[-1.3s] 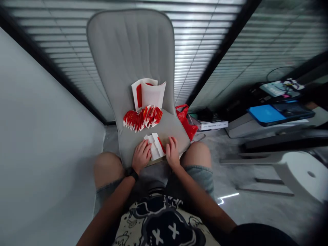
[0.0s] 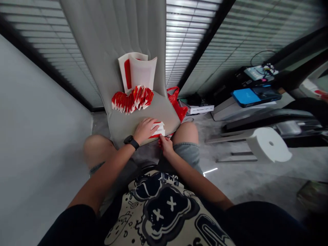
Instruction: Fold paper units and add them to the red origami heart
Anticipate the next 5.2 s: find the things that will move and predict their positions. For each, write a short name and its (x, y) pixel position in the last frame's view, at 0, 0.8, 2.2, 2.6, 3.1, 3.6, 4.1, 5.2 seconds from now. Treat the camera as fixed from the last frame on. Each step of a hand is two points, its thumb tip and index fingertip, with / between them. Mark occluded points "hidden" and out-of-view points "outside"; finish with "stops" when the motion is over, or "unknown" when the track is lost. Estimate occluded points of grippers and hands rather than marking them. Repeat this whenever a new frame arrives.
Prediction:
red and white folded paper unit: (157, 130) (155, 137) (151, 128) (151, 128) (150, 128) (150, 129) (147, 127) (149, 126)
left hand: (158, 126)/(159, 122) (154, 137)/(151, 133) (150, 127)/(148, 118) (150, 127)/(148, 117) (148, 118)/(148, 115) (147, 120)/(146, 119) (145, 118)/(145, 116) (144, 119)/(145, 121)
right hand: (159, 134)/(160, 139) (158, 137)/(157, 141) (152, 122)/(147, 118) (151, 120)/(148, 119) (151, 120)/(148, 120) (149, 121)/(151, 121) (146, 118)/(147, 120) (147, 119)/(148, 121)

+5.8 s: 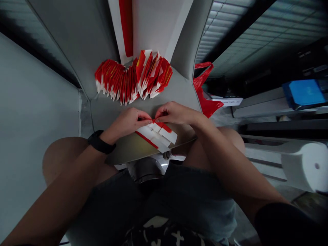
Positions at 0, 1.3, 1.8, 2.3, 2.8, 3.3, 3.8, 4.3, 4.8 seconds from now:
red and white folded paper unit: (156, 135) (146, 134) (150, 136) (148, 135) (149, 135) (149, 134) (148, 134) (148, 134) (146, 136)
left hand: (151, 121)/(151, 123) (132, 156)/(137, 149) (141, 163)/(141, 155) (138, 156)/(138, 150) (144, 169)/(143, 153) (142, 169)/(143, 152) (143, 169)/(145, 152) (135, 147)/(137, 136) (137, 151)/(135, 147)
right hand: (156, 121)/(156, 123) (145, 159)/(139, 151) (147, 156)/(143, 153) (145, 147)/(146, 144) (146, 146)/(147, 144) (146, 152)/(143, 145) (147, 159)/(144, 146) (149, 154)/(145, 144) (154, 153)/(147, 146)

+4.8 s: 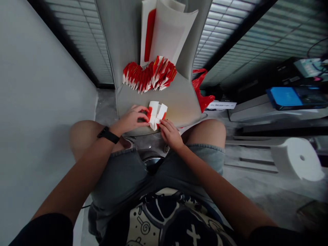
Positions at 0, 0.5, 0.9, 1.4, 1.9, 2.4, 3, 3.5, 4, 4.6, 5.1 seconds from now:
left hand: (150, 123)/(148, 122) (152, 125)/(152, 124) (151, 125)/(152, 123) (151, 134)/(155, 130) (156, 136)/(158, 127) (151, 112)/(153, 111) (152, 118)/(152, 118) (154, 120)/(158, 116) (158, 119)/(159, 117) (153, 110)/(151, 101) (152, 107)/(150, 99)
right hand: (161, 130)/(156, 124) (161, 130)/(156, 125) (160, 133)/(155, 126) (157, 135)/(154, 127) (167, 119)/(164, 116) (160, 110)/(160, 110) (158, 110)/(160, 110) (161, 105)/(161, 107) (161, 107)/(158, 106) (159, 107)/(157, 107) (157, 111)/(158, 110)

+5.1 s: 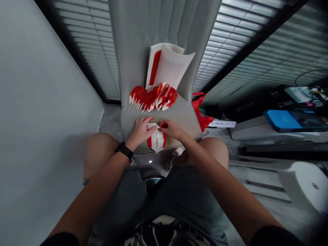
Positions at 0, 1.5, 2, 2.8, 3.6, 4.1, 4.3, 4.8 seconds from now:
red and white folded paper unit: (156, 138) (164, 134) (165, 136) (165, 136) (163, 126) (155, 133) (156, 135) (158, 137)
left hand: (154, 127)/(153, 119) (160, 126)/(159, 127) (160, 128)/(158, 130) (160, 128)/(158, 131) (153, 127)/(153, 127) (145, 138)/(142, 135) (147, 142)/(147, 140) (152, 152)/(152, 148)
right hand: (159, 130)/(160, 129) (163, 125)/(162, 127) (163, 126)/(163, 129) (164, 127)/(165, 130) (160, 141)/(160, 132) (151, 152)/(151, 141) (154, 151)/(151, 145) (158, 150)/(155, 147)

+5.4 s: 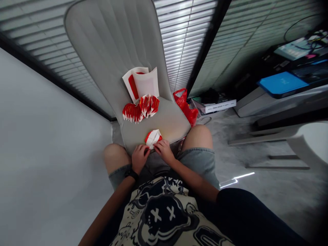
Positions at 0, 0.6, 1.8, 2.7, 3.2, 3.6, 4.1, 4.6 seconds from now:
red and white folded paper unit: (153, 139) (153, 139) (153, 139) (153, 140) (153, 139) (153, 138) (156, 138) (163, 135)
left hand: (149, 149)/(149, 148) (150, 160)/(152, 150) (152, 158)/(152, 152) (158, 153)/(153, 148) (154, 149)/(153, 146) (153, 147)/(153, 143) (145, 131)/(148, 126) (155, 136)/(156, 131)
right hand: (154, 147)/(153, 145) (156, 153)/(153, 146) (159, 154)/(155, 147) (158, 136)/(156, 135) (161, 137)/(158, 135) (159, 153)/(160, 153) (161, 146)/(163, 148) (170, 136)/(172, 138)

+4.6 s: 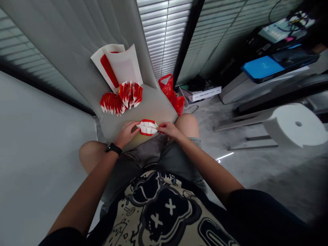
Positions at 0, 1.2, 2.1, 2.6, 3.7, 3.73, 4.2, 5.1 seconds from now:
red and white folded paper unit: (148, 127) (146, 136) (145, 135) (144, 133) (143, 131) (143, 131) (144, 132) (140, 155)
left hand: (139, 129)/(140, 123) (141, 145)/(143, 140) (140, 143)/(144, 139) (138, 137)/(140, 135) (136, 136)/(134, 131) (136, 136)/(136, 131) (144, 143)/(145, 132) (140, 151)/(143, 154)
right hand: (155, 128)/(158, 130) (155, 139)/(150, 134) (154, 137)/(150, 135) (150, 131)/(151, 132) (151, 129)/(149, 126) (151, 130)/(148, 125) (149, 140)/(144, 130) (145, 148)/(146, 151)

